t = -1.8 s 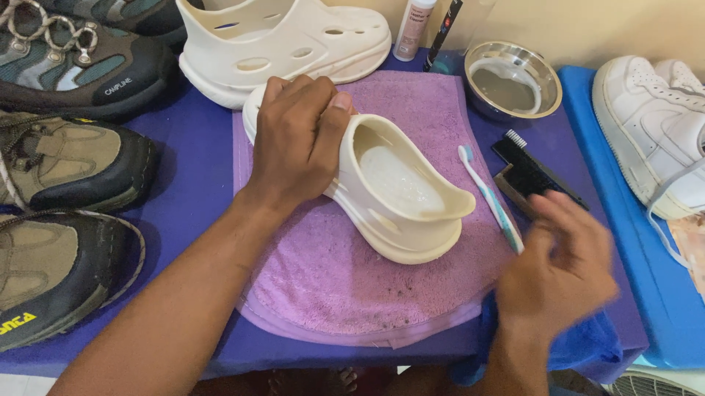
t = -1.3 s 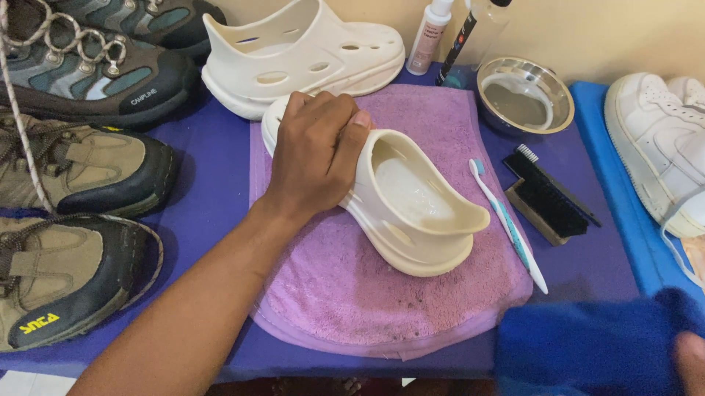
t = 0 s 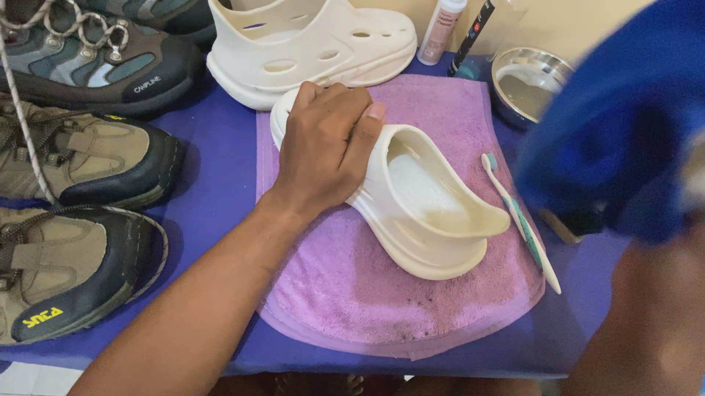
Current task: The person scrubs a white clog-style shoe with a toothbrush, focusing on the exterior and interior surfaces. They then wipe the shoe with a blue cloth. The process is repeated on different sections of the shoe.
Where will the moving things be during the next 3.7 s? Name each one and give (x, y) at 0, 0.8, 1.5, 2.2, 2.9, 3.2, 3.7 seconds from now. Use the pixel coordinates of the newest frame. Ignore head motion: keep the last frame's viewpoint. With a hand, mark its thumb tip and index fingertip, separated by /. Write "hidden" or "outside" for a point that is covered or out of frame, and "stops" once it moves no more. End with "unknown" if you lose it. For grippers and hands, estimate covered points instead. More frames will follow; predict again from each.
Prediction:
white clog shoe: (391, 192) (397, 195) (397, 199) (398, 199) (411, 199) (400, 202) (401, 191)
blue cloth: (622, 121) (438, 178) (423, 114) (503, 195) (550, 273) (567, 303) (637, 304)
left hand: (376, 107)/(365, 132) (376, 111)/(382, 136) (377, 112)/(364, 141) (378, 108)/(386, 131) (426, 153)/(390, 134) (387, 156)/(374, 137) (343, 118)/(359, 92)
right hand: (612, 153)/(625, 125) (435, 188)/(456, 183) (392, 142)/(424, 139) (484, 217)/(498, 218) unknown

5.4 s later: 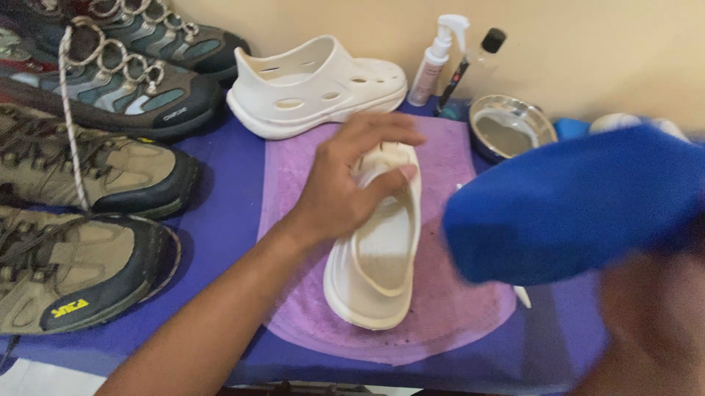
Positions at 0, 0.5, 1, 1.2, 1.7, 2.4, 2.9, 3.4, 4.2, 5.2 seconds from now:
white clog shoe: (374, 236) (383, 253) stops
blue cloth: (573, 207) (405, 171) (412, 155) (409, 160) (451, 163) (427, 133) (430, 146) (395, 164) (397, 168) (410, 94)
left hand: (407, 170)/(417, 138) (388, 139)/(373, 120) (328, 116)/(323, 72) (343, 153)/(322, 36) (391, 160)/(396, 95) (326, 69)/outside (297, 88)/(268, 48) (273, 124)/(255, 83) (269, 125)/(260, 93) (242, 65)/(212, 4)
right hand: (598, 164)/(599, 168) (420, 137)/(431, 109) (502, 124)/(481, 153) (441, 151)/(454, 145) (506, 88)/(516, 96) (564, 147)/(492, 98) (553, 138)/(606, 84) (546, 152)/(540, 139) (506, 158)/(524, 109) (581, 105)/(575, 95)

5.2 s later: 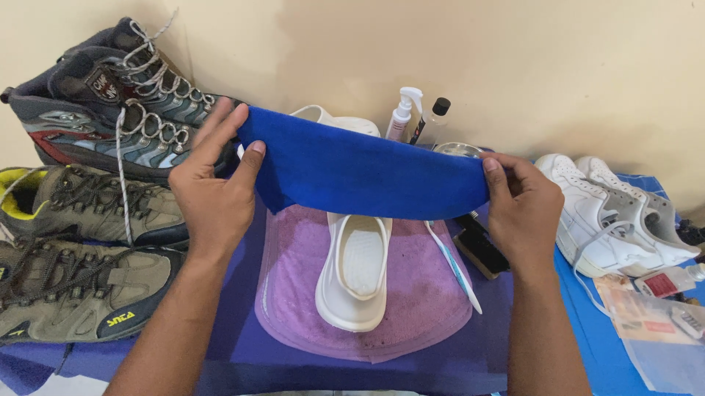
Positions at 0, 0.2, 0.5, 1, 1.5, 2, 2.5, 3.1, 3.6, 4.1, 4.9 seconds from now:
white clog shoe: (355, 262) (355, 262) (355, 262) (355, 262) (355, 262) (355, 262) (355, 262) (355, 262) (355, 262) (357, 252) (369, 248)
blue cloth: (361, 171) (370, 167) (370, 170) (384, 210) (386, 207) (394, 232) (360, 220) (391, 229) (459, 265) (497, 337) (522, 327)
left hand: (258, 142)/(241, 108) (251, 135)/(232, 101) (244, 123)/(221, 88) (274, 154)/(263, 127) (273, 164)/(278, 154) (341, 168)/(343, 138) (347, 183)/(350, 133) (354, 177)/(362, 152) (380, 198)/(379, 172) (364, 225)/(366, 191) (343, 216)/(354, 201)
right hand: (494, 161)/(491, 153) (505, 157)/(508, 146) (503, 161)/(518, 143) (507, 158)/(498, 168) (503, 159)/(493, 167) (437, 165)/(431, 168) (395, 191)/(399, 165) (485, 180)/(451, 217) (515, 232)/(497, 226) (546, 297)/(536, 301) (468, 269)/(479, 255)

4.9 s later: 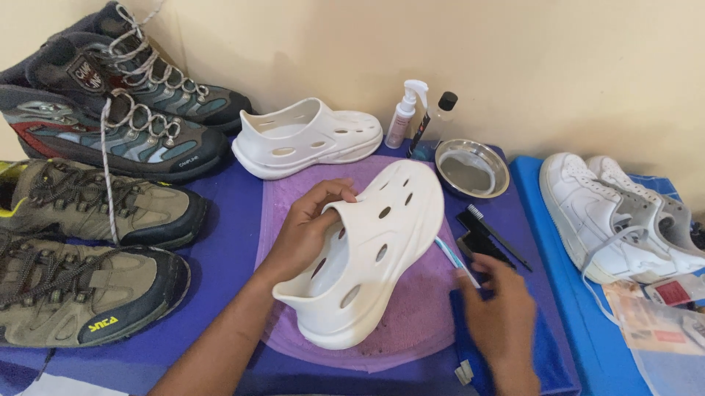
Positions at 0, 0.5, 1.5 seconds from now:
white clog shoe: (367, 251) (362, 230) (350, 225)
white and teal toothbrush: (456, 261) (455, 243) (394, 282)
left hand: (340, 216)/(352, 201) (334, 208)/(344, 178) (331, 207)/(340, 177)
right hand: (471, 272)/(483, 257) (466, 264)/(463, 252) (422, 293)/(411, 284)

